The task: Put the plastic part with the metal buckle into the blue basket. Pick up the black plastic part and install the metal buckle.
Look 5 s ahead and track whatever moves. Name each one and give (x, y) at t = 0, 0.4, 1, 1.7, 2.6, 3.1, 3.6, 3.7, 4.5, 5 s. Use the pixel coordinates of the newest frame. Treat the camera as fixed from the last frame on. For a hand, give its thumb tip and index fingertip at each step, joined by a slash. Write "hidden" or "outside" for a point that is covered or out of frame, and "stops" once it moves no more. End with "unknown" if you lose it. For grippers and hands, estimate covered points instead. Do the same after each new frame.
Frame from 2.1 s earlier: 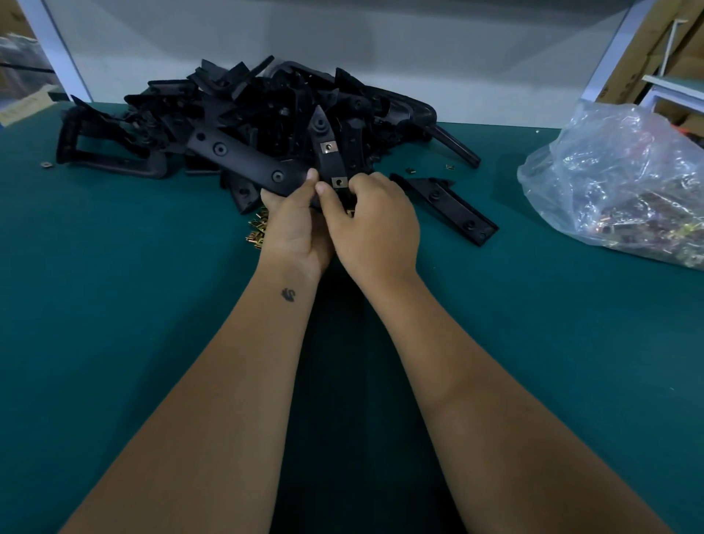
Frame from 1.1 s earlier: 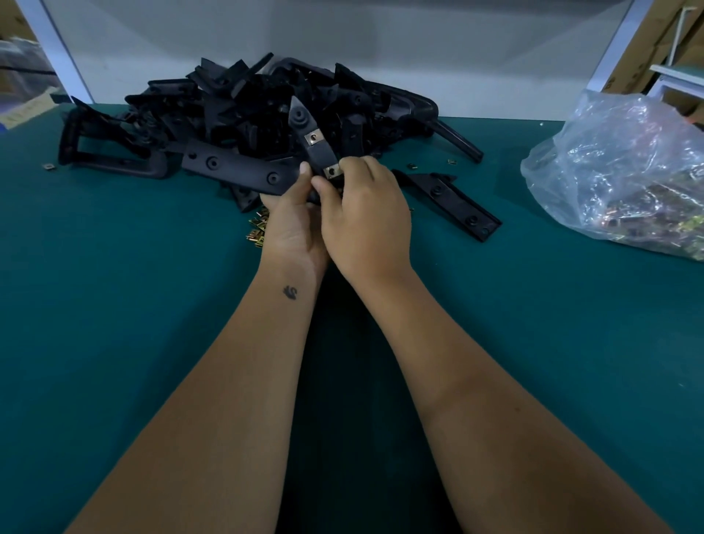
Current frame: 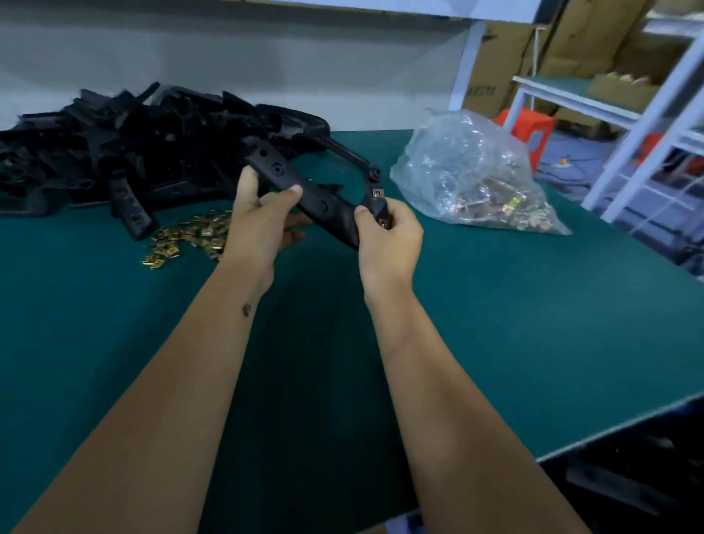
black plastic part: (324, 207) (628, 312) outside hidden hidden hidden hidden hidden hidden hidden
black plastic part: (339, 208) (339, 208) (335, 205) (331, 203) (274, 158) (180, 199) (165, 228) (164, 227) (183, 221) (185, 222)
left hand: (295, 189)/(266, 163) (600, 285)/(611, 257) outside (346, 250)/(359, 264) (204, 199)/(250, 227) (192, 200)/(190, 186) (181, 214)/(176, 208) (181, 214)/(175, 208) (197, 218)/(188, 211) (199, 219)/(190, 214)
right hand: (361, 211)/(361, 212) (691, 296)/(691, 293) outside (363, 227)/(346, 210) (275, 194)/(281, 184) (300, 195)/(308, 159) (307, 177)/(315, 167) (305, 182)/(307, 177) (253, 211)/(253, 207) (257, 207)/(258, 197)

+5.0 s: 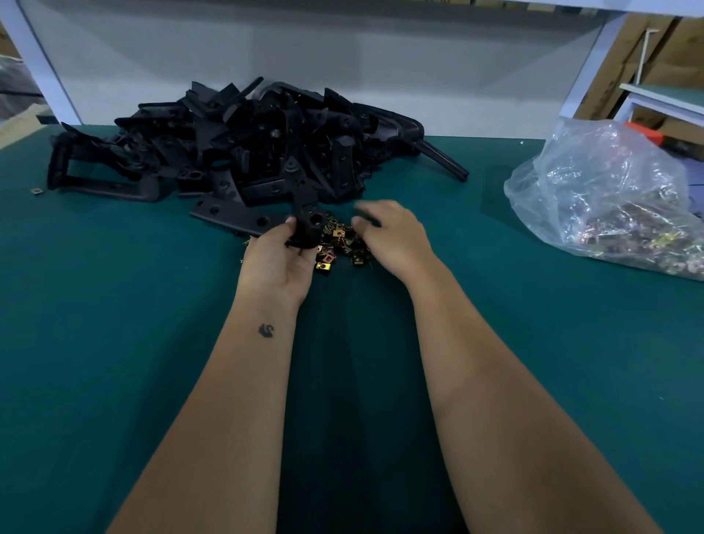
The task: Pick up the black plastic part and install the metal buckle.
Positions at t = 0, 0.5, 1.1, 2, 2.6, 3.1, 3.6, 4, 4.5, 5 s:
black plastic part: (273, 220) (264, 218) (273, 218) (284, 210) (278, 206) (235, 217) (272, 211) stops
small brass metal buckle: hidden hidden (340, 189) (346, 203) (333, 196) (261, 180) (311, 185) (320, 186) stops
small brass metal buckle: hidden hidden hidden hidden hidden hidden (370, 237) (368, 198) (344, 198) (351, 220)
left hand: (297, 222)/(287, 215) (291, 221)/(282, 214) (302, 224)/(294, 216) (326, 209)/(307, 195) (328, 207)/(286, 187) (262, 193)/(253, 196) (302, 200)/(295, 192) (316, 202)/(302, 196) (327, 209)/(295, 196) (324, 210)/(292, 196)
right hand: (355, 214)/(354, 203) (367, 210)/(347, 200) (347, 186)/(338, 182) (346, 208)/(343, 198) (348, 194)/(324, 212) (407, 223)/(397, 197) (378, 241)/(365, 227) (366, 208)/(375, 189) (344, 213)/(351, 202) (353, 215)/(353, 213)

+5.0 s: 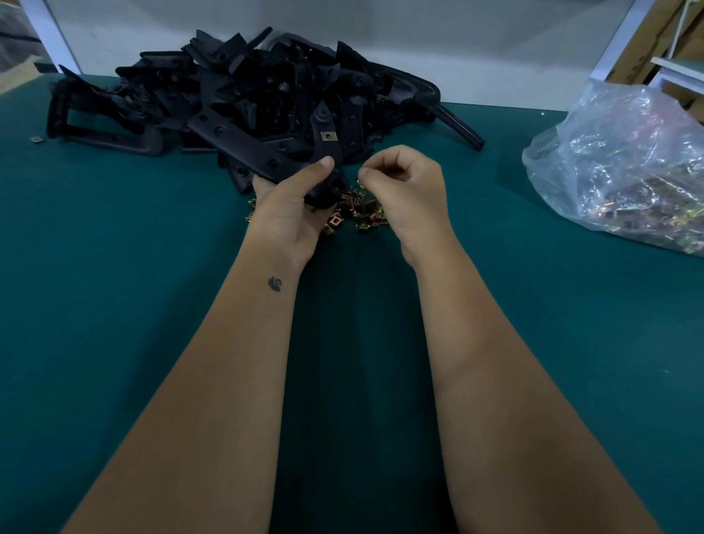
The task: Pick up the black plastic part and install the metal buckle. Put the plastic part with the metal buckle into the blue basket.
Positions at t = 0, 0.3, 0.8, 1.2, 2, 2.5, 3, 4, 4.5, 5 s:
black plastic part: (284, 167) (282, 165) (281, 167) (281, 168) (291, 160) (290, 160) (303, 155) (660, 251) outside hidden
small brass metal buckle: (329, 135) (326, 135) (326, 137) (325, 138) (337, 134) (335, 134) (352, 129) outside hidden hidden
small brass metal buckle: (361, 179) (356, 177) (360, 176) (364, 175) (352, 176) (349, 172) (348, 167) outside hidden hidden
left hand: (333, 168)/(300, 152) (326, 168)/(305, 156) (323, 170)/(304, 162) (323, 171)/(304, 165) (329, 168)/(317, 151) (330, 168)/(318, 148) (343, 161)/(325, 145) (625, 184)/(629, 175) outside outside
right hand: (363, 175)/(364, 171) (362, 177)/(352, 166) (378, 184)/(369, 176) (371, 171)/(364, 160) (351, 175)/(354, 155) (352, 174)/(360, 150) (353, 169)/(362, 147) outside outside outside

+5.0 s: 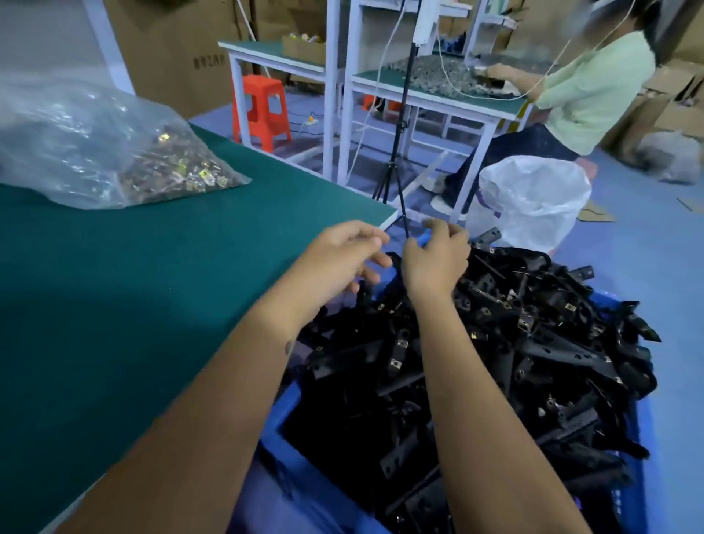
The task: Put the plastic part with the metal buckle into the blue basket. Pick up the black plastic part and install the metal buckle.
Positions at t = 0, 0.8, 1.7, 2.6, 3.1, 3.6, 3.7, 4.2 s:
left hand: (370, 239)/(386, 242) outside outside outside outside outside outside outside
right hand: (415, 240)/(426, 223) outside outside outside outside outside outside outside

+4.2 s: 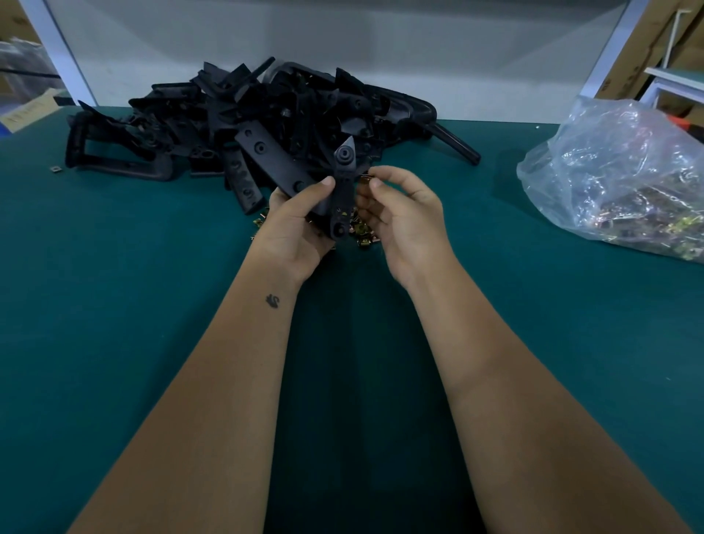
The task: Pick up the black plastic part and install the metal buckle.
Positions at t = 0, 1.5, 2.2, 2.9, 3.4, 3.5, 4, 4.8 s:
black plastic part: (301, 185) (168, 190) (247, 179) (280, 177) (286, 176) (288, 177) (305, 179) (531, 237)
small brass metal buckle: (364, 178) (198, 150) (293, 158) (327, 159) (334, 162) (338, 161) (356, 170) (627, 201)
small brass metal buckle: hidden hidden (331, 201) (337, 195) (341, 197) (344, 196) (349, 201) (633, 238)
left hand: (335, 182)/(317, 176) (198, 161)/(188, 176) (285, 185)/(283, 178) (317, 193)/(307, 166) (324, 196)/(307, 165) (327, 196)/(306, 165) (344, 199)/(320, 173) (534, 214)/(517, 208)
right hand: (368, 187)/(366, 176) (265, 239)/(267, 226) (326, 207)/(330, 184) (334, 200)/(333, 192) (339, 198)/(341, 186) (342, 198)/(348, 181) (350, 202)/(358, 174) (591, 256)/(617, 251)

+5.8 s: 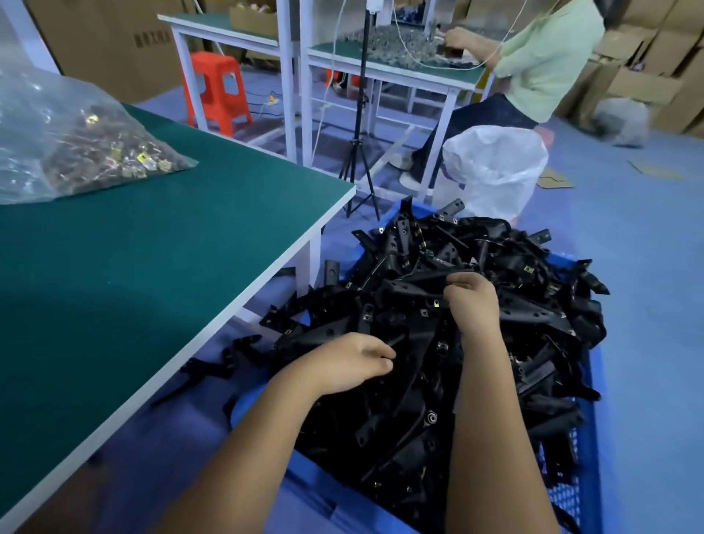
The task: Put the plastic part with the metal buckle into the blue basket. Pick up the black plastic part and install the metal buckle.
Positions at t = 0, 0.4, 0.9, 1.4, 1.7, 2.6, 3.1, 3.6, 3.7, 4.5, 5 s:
left hand: (393, 358)/(403, 351) (222, 215)/(239, 211) outside outside outside unknown
right hand: (450, 291)/(445, 278) (254, 204)/(235, 195) outside outside outside outside outside outside outside outside outside

